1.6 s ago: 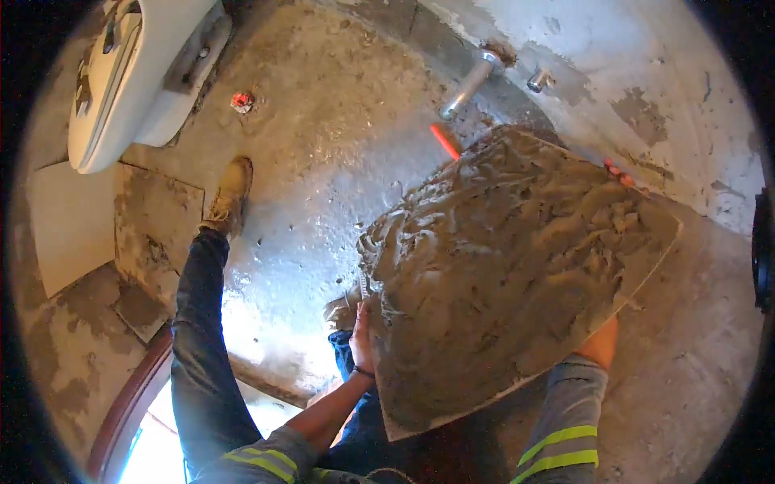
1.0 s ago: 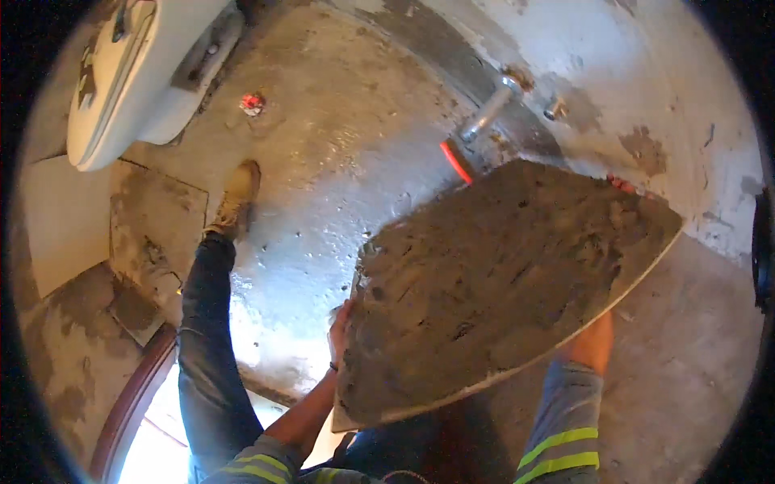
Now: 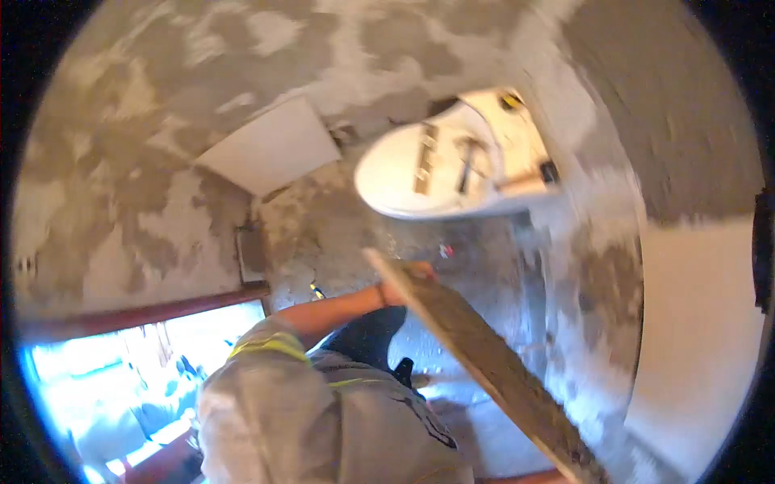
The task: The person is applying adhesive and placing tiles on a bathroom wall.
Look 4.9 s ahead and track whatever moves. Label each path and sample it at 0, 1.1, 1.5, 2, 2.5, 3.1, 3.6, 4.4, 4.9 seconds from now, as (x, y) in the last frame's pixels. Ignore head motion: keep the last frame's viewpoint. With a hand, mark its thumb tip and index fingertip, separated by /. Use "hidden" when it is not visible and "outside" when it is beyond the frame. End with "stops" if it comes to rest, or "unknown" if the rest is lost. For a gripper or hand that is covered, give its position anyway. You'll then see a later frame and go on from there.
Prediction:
large beige ceramic tile: (496, 369) hidden hidden hidden (701, 63) (693, 71) (672, 35) (689, 65) (684, 72)
left hand: (423, 291)/(431, 281) outside unknown

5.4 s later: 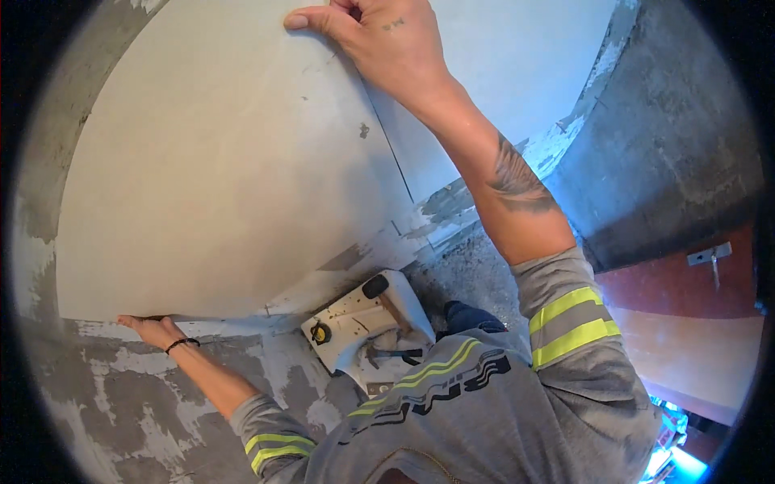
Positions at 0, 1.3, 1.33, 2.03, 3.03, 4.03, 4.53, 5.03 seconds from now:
large beige ceramic tile: (230, 169) (230, 174) (233, 174) (227, 172) (232, 156) (218, 183) (211, 191) (218, 144)
left hand: (119, 320)/(127, 305) (119, 316)/(120, 302) (119, 317)/(121, 301) (123, 320)/(129, 305) (173, 296)/(171, 308) (219, 261)/(200, 280) (225, 245)/(208, 264) (233, 260)/(220, 266)
right hand: (303, 15)/(357, 27) (405, 214)/(403, 219) (402, 213)/(398, 217) (398, 208)/(404, 216) (400, 206)/(407, 218) (229, 335)/(228, 317) (179, 316)/(175, 305) (186, 337)/(182, 330)

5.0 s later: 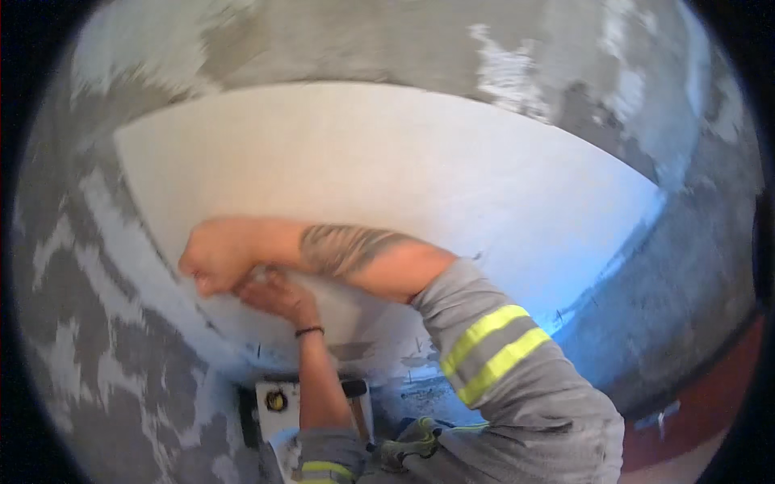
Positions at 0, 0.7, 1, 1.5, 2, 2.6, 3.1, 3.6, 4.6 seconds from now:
large beige ceramic tile: (333, 188) (352, 202) (346, 193) (352, 198) (331, 209) (299, 207) (298, 204) (291, 237) (367, 274)
left hand: (274, 288)/(253, 283) (260, 273)/(227, 282) (260, 271)/(229, 276) (252, 276)/(220, 277) (254, 267)/(219, 270) (276, 278)/(242, 280) (289, 266)/(254, 266) (285, 259)/(247, 258) (277, 277)/(237, 284)
right hand: (198, 317)/(196, 307) (220, 259)/(224, 248) (185, 257)/(189, 248) (172, 296)/(168, 282) (173, 301)/(167, 293) (185, 271)/(190, 261) (172, 297)/(176, 286) (171, 276)/(174, 265) (411, 256)/(405, 248)

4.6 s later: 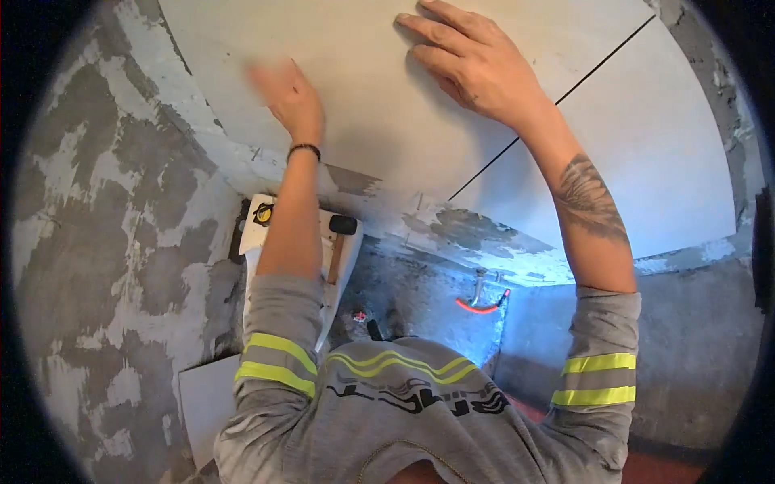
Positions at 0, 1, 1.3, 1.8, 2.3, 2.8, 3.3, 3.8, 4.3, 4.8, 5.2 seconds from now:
large beige ceramic tile: (387, 79) (383, 78) (389, 75) (368, 60) (377, 51) (388, 34) (387, 74) (395, 67) (375, 58) (365, 90) (385, 109)
black rubber mallet with wooden handle: (339, 242) (339, 242) (339, 242) (339, 242) (339, 242) (339, 242) (339, 242) (339, 242) (339, 242) (339, 242) (355, 229)
left hand: (293, 64)/(253, 68) (423, 195)/(418, 188) (426, 196)/(422, 189) (290, 167)/(295, 169) (258, 155)/(262, 155) (362, 164)/(371, 165) (375, 160)/(368, 162) (381, 158)/(373, 158) (393, 146)/(370, 143) (388, 128)/(329, 107) (370, 113)/(362, 68)
right hand: (439, 64)/(433, 51) (442, 61)/(428, 45) (444, 56)/(446, 48) (456, 64)/(443, 50) (452, 60)/(439, 46) (440, 78)/(433, 67) (453, 142)/(446, 125) (430, 145)/(422, 127) (417, 129)/(412, 105) (361, 271)/(363, 265) (343, 269)/(354, 258)

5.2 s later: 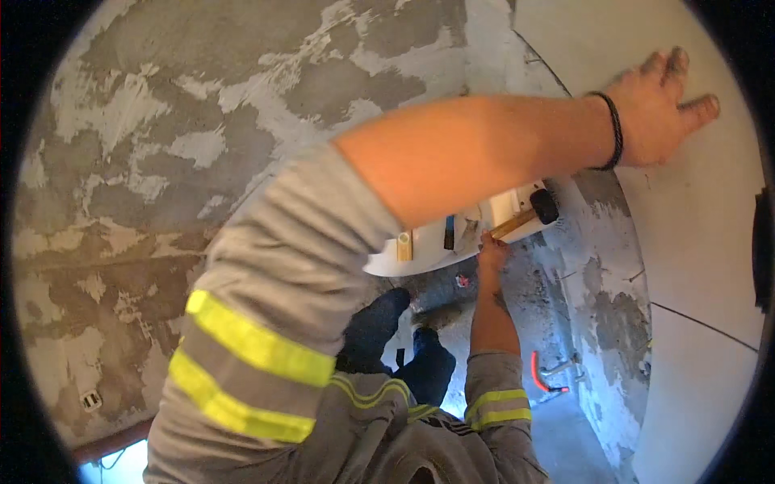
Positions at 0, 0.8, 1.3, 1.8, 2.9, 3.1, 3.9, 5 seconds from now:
black rubber mallet with wooden handle: (528, 215) (491, 260) hidden hidden hidden hidden hidden hidden
right hand: (482, 235)/(500, 235) (460, 265)/(470, 268) unknown

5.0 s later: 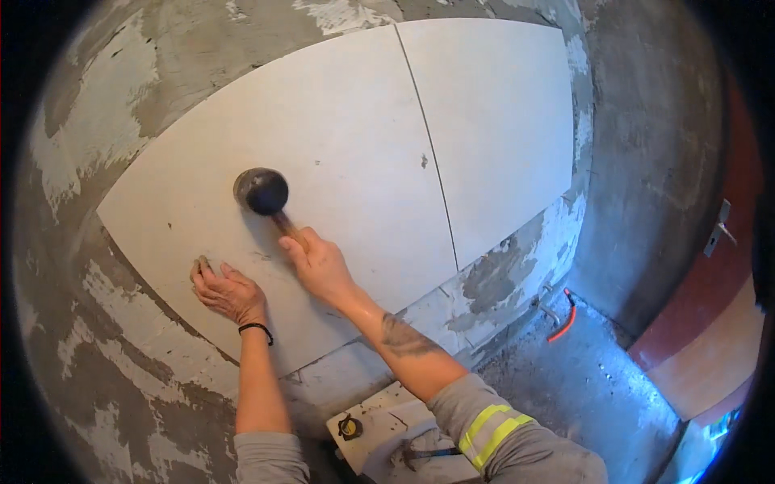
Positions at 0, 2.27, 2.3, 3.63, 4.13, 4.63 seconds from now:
black rubber mallet with wooden handle: (275, 209) (335, 294) (335, 299) (396, 389) (408, 385) (405, 390)
left hand: (224, 264)/(202, 258) (217, 257)/(194, 252) (217, 257)/(193, 252) (192, 278)/(177, 270) unknown
right hand: (288, 242)/(299, 244) (341, 323)/(344, 315) (343, 323)/(347, 315) (417, 388)/(421, 383) (434, 403)/(433, 397) (441, 482)/(440, 480)

